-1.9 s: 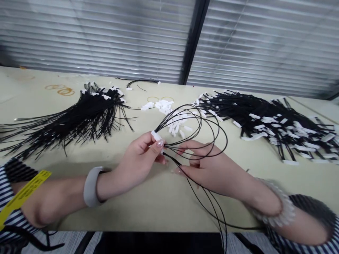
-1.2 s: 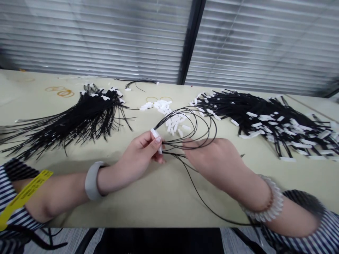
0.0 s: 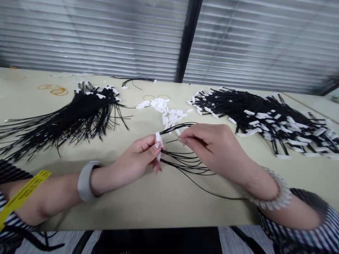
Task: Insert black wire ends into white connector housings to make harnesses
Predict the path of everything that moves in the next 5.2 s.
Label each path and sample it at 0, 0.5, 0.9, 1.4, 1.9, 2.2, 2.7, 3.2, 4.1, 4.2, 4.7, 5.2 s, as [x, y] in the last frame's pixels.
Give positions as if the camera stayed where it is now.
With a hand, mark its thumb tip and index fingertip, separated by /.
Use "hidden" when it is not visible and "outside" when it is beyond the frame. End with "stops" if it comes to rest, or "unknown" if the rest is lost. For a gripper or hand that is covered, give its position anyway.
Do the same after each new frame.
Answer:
black wire harness with white connectors: [180, 152] [180, 153] [179, 151] [174, 140] [178, 140] [179, 145] [178, 151] [179, 155] [174, 159] [173, 160] [174, 163] [175, 164]
left hand: [163, 144]/[164, 152] [164, 146]/[163, 155] [164, 142]/[162, 152] [159, 137]/[158, 148] [159, 138]/[157, 149] [163, 141]/[161, 151] [164, 144]/[161, 156] [166, 146]/[163, 157] [167, 148]/[163, 160] [167, 149]/[163, 160] [169, 151]/[163, 163] [168, 153]/[162, 164]
right hand: [186, 139]/[181, 143] [182, 143]/[178, 147] [186, 138]/[181, 141] [183, 152]/[187, 158] [276, 87]/[266, 66] [192, 140]/[185, 116] [183, 146]/[179, 151] [180, 145]/[179, 153] [176, 153]/[181, 156] [175, 154]/[180, 156] [177, 155]/[181, 159] [179, 152]/[180, 158]

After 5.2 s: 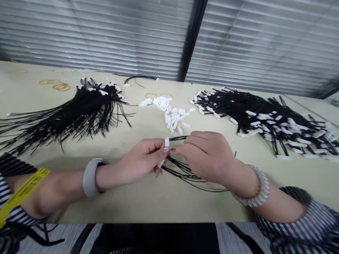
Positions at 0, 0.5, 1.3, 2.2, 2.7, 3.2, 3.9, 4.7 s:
black wire harness with white connectors: [178, 161] [179, 160] [176, 165] [184, 134] [182, 132] [186, 134] [185, 137] [184, 141]
left hand: [172, 150]/[165, 161] [169, 150]/[164, 160] [171, 151]/[166, 162] [159, 136]/[161, 143] [157, 133]/[160, 140] [161, 134]/[162, 140] stops
right hand: [183, 149]/[183, 156] [188, 148]/[185, 154] [180, 150]/[177, 156] [199, 152]/[190, 147] [175, 154]/[162, 147] [179, 151]/[164, 148] [176, 156]/[160, 145] [172, 153]/[170, 167]

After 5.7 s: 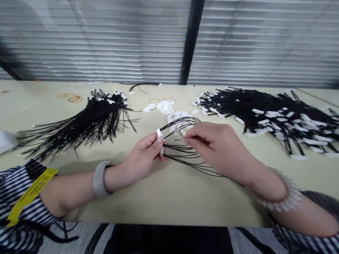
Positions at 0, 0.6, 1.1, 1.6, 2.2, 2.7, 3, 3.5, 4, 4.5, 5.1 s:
black wire harness with white connectors: [180, 145] [180, 151] [180, 156] [184, 143] [179, 137] [179, 135] [176, 132] [174, 131] [165, 112] [163, 115] [167, 134]
left hand: [165, 139]/[166, 147] [167, 143]/[169, 153] [171, 145]/[169, 157] [163, 138]/[164, 147] [159, 135]/[160, 141] [161, 136]/[161, 142] [158, 132]/[157, 141] [157, 132]/[156, 139] [154, 119]/[155, 127] [154, 117]/[154, 126] [151, 131]/[152, 139]
right hand: [189, 140]/[187, 146] [186, 142]/[183, 149] [180, 145]/[184, 154] [202, 124]/[198, 128] [193, 156]/[194, 159] [193, 150]/[200, 159] [214, 140]/[206, 146] [199, 147]/[201, 153] unknown

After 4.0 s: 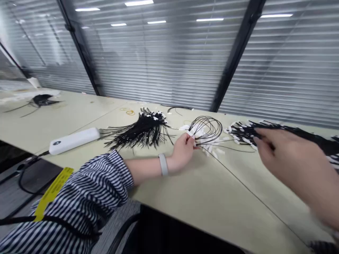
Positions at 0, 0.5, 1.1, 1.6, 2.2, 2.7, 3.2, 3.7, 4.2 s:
black wire harness with white connectors: [206, 134] [207, 137] [206, 152] [208, 159] [214, 156] [207, 164] [206, 166] [207, 167] [208, 169]
left hand: [195, 138]/[195, 144] [194, 136]/[194, 143] [192, 147]/[191, 153] [195, 150]/[194, 157] [194, 149]/[193, 156] [196, 153]/[196, 161] [199, 156]/[198, 164] [200, 158]/[197, 167] [200, 161]/[196, 169]

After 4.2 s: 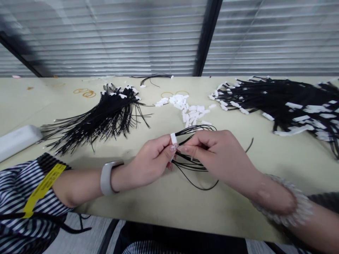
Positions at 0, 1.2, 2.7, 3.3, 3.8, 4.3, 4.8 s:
black wire harness with white connectors: [190, 155] [191, 159] [191, 163] [194, 143] [184, 130] [187, 132] [191, 150]
left hand: [178, 146]/[175, 157] [179, 144]/[177, 155] [183, 149]/[178, 160] [171, 134]/[172, 143] [163, 127]/[165, 134] [166, 128]/[168, 137] [175, 139]/[178, 149]
right hand: [183, 146]/[188, 156] [198, 143]/[194, 150] [199, 148]/[192, 158] [220, 112]/[217, 117] [216, 142]/[219, 151] [230, 122]/[239, 69] [200, 140]/[195, 146]

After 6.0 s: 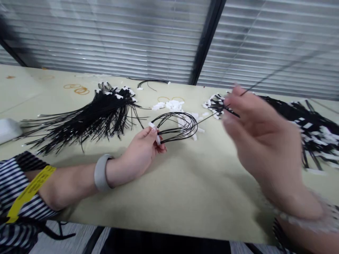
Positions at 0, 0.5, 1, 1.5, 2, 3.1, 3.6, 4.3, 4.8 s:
black wire harness with white connectors: [175, 129] [189, 153] [190, 156] [189, 158] [195, 165] hidden hidden hidden hidden
left hand: [157, 128]/[158, 134] [172, 143]/[173, 152] [174, 147]/[175, 157] [174, 147]/[176, 157] [179, 155]/[180, 164] [152, 113]/[155, 114] [124, 95]/[123, 92] outside unknown
right hand: [234, 115]/[232, 94] [198, 141]/[195, 146] [196, 146]/[195, 155] [196, 147]/[195, 156] [190, 144]/[185, 139] unknown

